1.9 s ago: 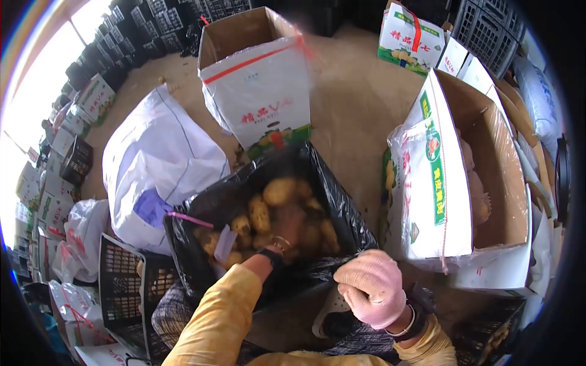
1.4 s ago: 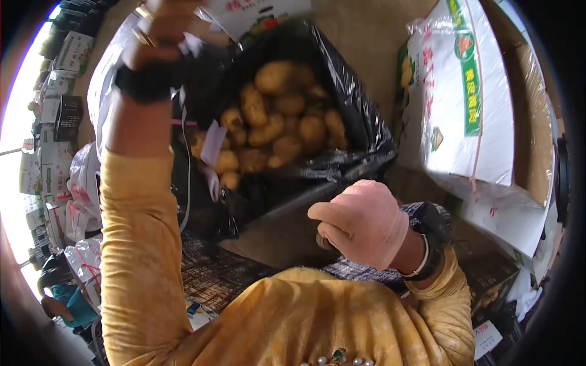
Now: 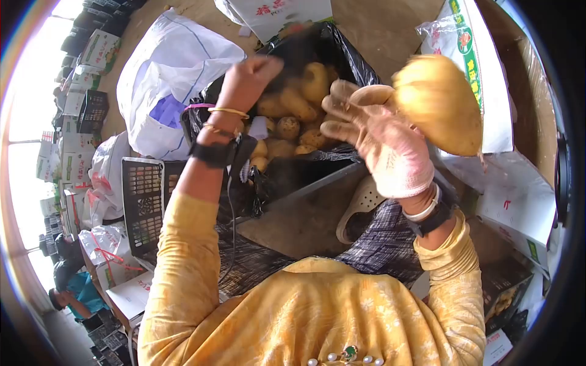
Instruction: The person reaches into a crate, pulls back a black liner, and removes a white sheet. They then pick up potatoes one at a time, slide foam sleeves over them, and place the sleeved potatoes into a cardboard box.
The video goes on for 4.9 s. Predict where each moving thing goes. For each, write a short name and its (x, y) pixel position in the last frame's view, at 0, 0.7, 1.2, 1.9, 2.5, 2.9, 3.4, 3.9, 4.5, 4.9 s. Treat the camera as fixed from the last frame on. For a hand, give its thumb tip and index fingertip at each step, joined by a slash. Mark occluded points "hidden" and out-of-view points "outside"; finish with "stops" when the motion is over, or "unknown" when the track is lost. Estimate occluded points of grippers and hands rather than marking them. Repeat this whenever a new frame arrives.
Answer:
black plastic liner: (353, 73) (353, 73) (353, 73) (353, 73) (353, 73) (353, 73) (353, 73) (353, 73) (227, 164) (224, 124)
large oval potato: (438, 102) (391, 170) (403, 178) (466, 226) (325, 268) (344, 233) (366, 252) hidden hidden hidden
white foam sleeve: (259, 127) (301, 132) (319, 120) (425, 247) (260, 320) (299, 334) (377, 303) hidden hidden hidden
left hand: (276, 71)/(273, 72) (292, 133)/(288, 123) (288, 119)/(285, 115) (379, 183)/(370, 166) (295, 247)/(293, 234) (270, 243)/(284, 242) (341, 218)/(358, 210) (295, 161)/(286, 148) (271, 208)/(274, 200) (184, 194)/(182, 191)
right hand: (374, 118)/(357, 86) (421, 197)/(429, 191) (384, 168)/(390, 149) (435, 276)/(474, 176) (295, 303)/(376, 198) (354, 265)/(376, 193) (420, 264)/(391, 201) unknown

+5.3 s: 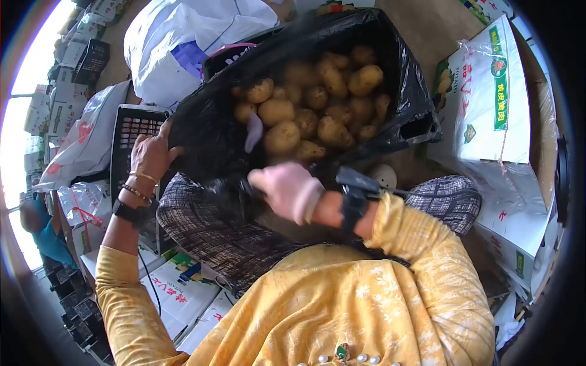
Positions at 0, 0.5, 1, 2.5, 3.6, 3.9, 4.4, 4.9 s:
black plastic liner: (215, 124) (226, 147) (251, 141) (241, 197) stops
bunch of foam sleeves: hidden hidden hidden (196, 75) (323, 72) stops
white foam sleeve: hidden hidden hidden hidden (280, 67) (245, 105) (233, 114) (333, 133)
left hand: (177, 152)/(168, 125) (190, 85)/(194, 85) (263, 63)/(263, 62) (179, 61)/(171, 60) (280, 60)/(266, 55) (238, 100)/(225, 84) (224, 109)/(221, 104) (331, 169)/(329, 139)
right hand: (262, 190)/(261, 186) (304, 209)/(288, 198) (366, 120)/(356, 111) (369, 112)/(356, 103) (333, 130)/(326, 115) (315, 135)/(322, 111) (335, 139)/(344, 133) (368, 212)/(386, 137)

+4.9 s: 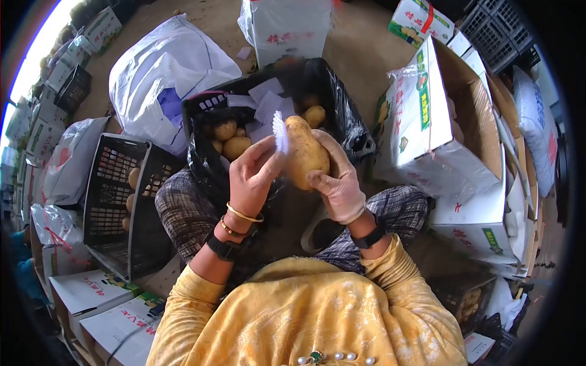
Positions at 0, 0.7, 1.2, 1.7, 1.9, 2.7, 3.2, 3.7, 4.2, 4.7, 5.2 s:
white foam sleeve: (280, 134) (319, 188) (431, 152) hidden hidden hidden hidden hidden hidden hidden hidden
oblong potato: (305, 153) (324, 176) (423, 130) hidden hidden hidden hidden hidden hidden hidden hidden
small round potato: (225, 129) (225, 129) (225, 129) (232, 110) (279, 91) (342, 120) (337, 121) outside hidden hidden hidden
smooth oval potato: (237, 147) (237, 147) (237, 147) (237, 147) (246, 147) (291, 144) (290, 125) (287, 148) (326, 114) (327, 119) (341, 137)
white foam sleeve: hidden hidden hidden hidden hidden hidden hidden hidden (272, 104) (292, 116) (312, 144)
left hand: (281, 155)/(278, 140) (283, 163)/(293, 163) (324, 176)/(321, 169) (233, 122)/(232, 102) (279, 114)/(278, 78) (279, 130)/(289, 137) (276, 128)/(282, 112) (290, 145)/(287, 139) (270, 106)/(263, 101) (300, 123)/(302, 120) (317, 160)/(319, 145)
right hand: (309, 177)/(315, 133) (345, 202)/(343, 151) (454, 166)/(448, 131) (385, 125)/(383, 111) (324, 104)/(307, 103) (352, 129)/(338, 112) (345, 134)/(344, 110) outside (332, 112)/(325, 112) (323, 144)/(337, 107) (322, 173)/(337, 130)

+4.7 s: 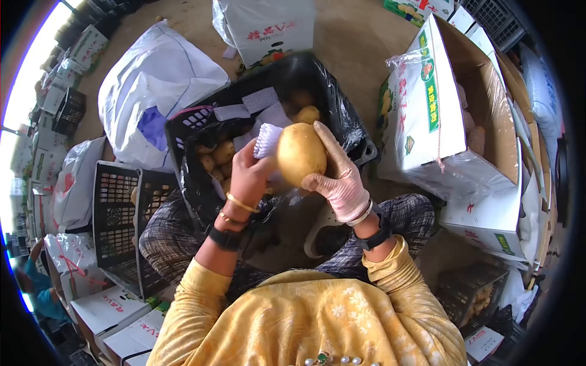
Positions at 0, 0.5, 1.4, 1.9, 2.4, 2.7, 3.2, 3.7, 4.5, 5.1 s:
smooth oval potato: (301, 155) (316, 189) (448, 156) hidden hidden hidden hidden hidden hidden hidden
white foam sleeve: (267, 141) (286, 185) (444, 168) hidden hidden hidden hidden hidden hidden hidden
potato with dark patch: (308, 115) (308, 115) (308, 115) (310, 115) (383, 102) (381, 112) (370, 150) (372, 177) (508, 82) hidden
white foam sleeve: hidden hidden hidden hidden hidden (310, 144) (317, 127) (350, 198) (508, 77) hidden
white foam sleeve: hidden hidden hidden hidden hidden hidden hidden hidden (281, 121) (248, 157)
left hand: (277, 150)/(281, 143) (295, 201)/(295, 186) (350, 200)/(352, 200) (318, 122)/(307, 106) (328, 79)/(336, 87) (314, 131)/(310, 128) (318, 134)/(322, 129) (322, 194)/(337, 186) (270, 125)/(271, 120) (249, 159)/(248, 152)
right hand: (303, 178)/(320, 125) (302, 215)/(316, 164) (466, 200)/(467, 138) (396, 134)/(393, 121) (407, 122)/(387, 94) (404, 121)/(389, 99) (373, 201)/(375, 130) (359, 210)/(370, 155) (513, 104)/(518, 91) (297, 138)/(300, 139)

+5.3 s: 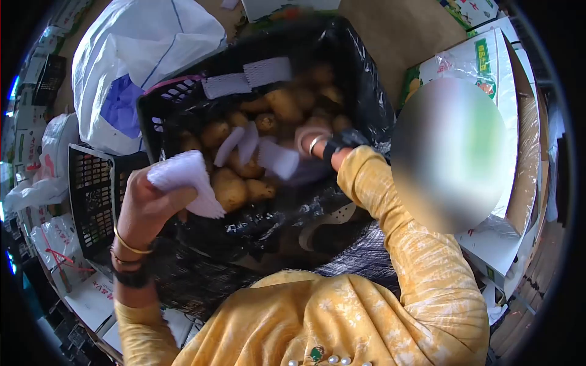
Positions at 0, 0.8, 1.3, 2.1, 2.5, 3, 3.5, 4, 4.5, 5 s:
white foam sleeve: (188, 181) (238, 211) (338, 272) hidden hidden hidden hidden hidden hidden hidden
brownish oval potato: hidden (297, 213) (381, 279) hidden hidden hidden hidden hidden hidden hidden
long narrow potato: (284, 104) (284, 104) (284, 104) (284, 104) (284, 104) (303, 98) (435, 143) (411, 168) (409, 205) (397, 287)
white foam sleeve: hidden hidden hidden hidden hidden hidden hidden (371, 132) (389, 228) (399, 280)
left hand: (192, 190)/(196, 175) (264, 235)/(250, 205) (324, 283)/(341, 281) (363, 239)/(368, 231) (266, 142)/(269, 133) (305, 112)/(308, 104) (335, 102)/(323, 95) (374, 153)/(370, 143) (379, 255)/(389, 248) (375, 224)/(381, 228)
right hand: (300, 142)/(303, 143) (316, 254)/(312, 159) (335, 307)/(397, 258) unknown

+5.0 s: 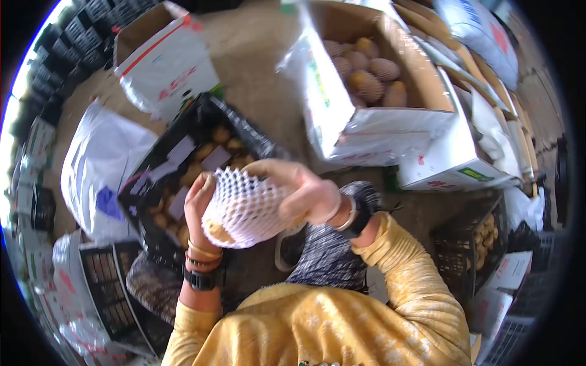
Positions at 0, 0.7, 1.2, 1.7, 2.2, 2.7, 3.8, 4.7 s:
long narrow potato: (245, 210) (356, 69) hidden hidden hidden hidden hidden hidden
white foam sleeve: (249, 207) (353, 64) hidden hidden hidden hidden hidden hidden
very large long potato: hidden hidden (237, 169) (212, 163) (235, 119) (238, 125) (227, 237) (228, 230)
white foam sleeve: hidden hidden hidden hidden hidden (232, 167) (192, 230) (213, 214)
left hand: (213, 182)/(220, 184) (217, 191)/(217, 181) (242, 172)/(235, 162) (208, 161)/(199, 152) (217, 154)/(210, 159) (232, 167)/(228, 167) (186, 240)/(185, 228) (192, 193)/(196, 196)
right hand: (284, 206)/(249, 172) (363, 86)/(366, 77) (265, 134)/(258, 129) (245, 149)/(243, 136) (264, 113)/(241, 118) (261, 130)/(248, 115) (247, 266)/(239, 209) (242, 238)/(235, 207)

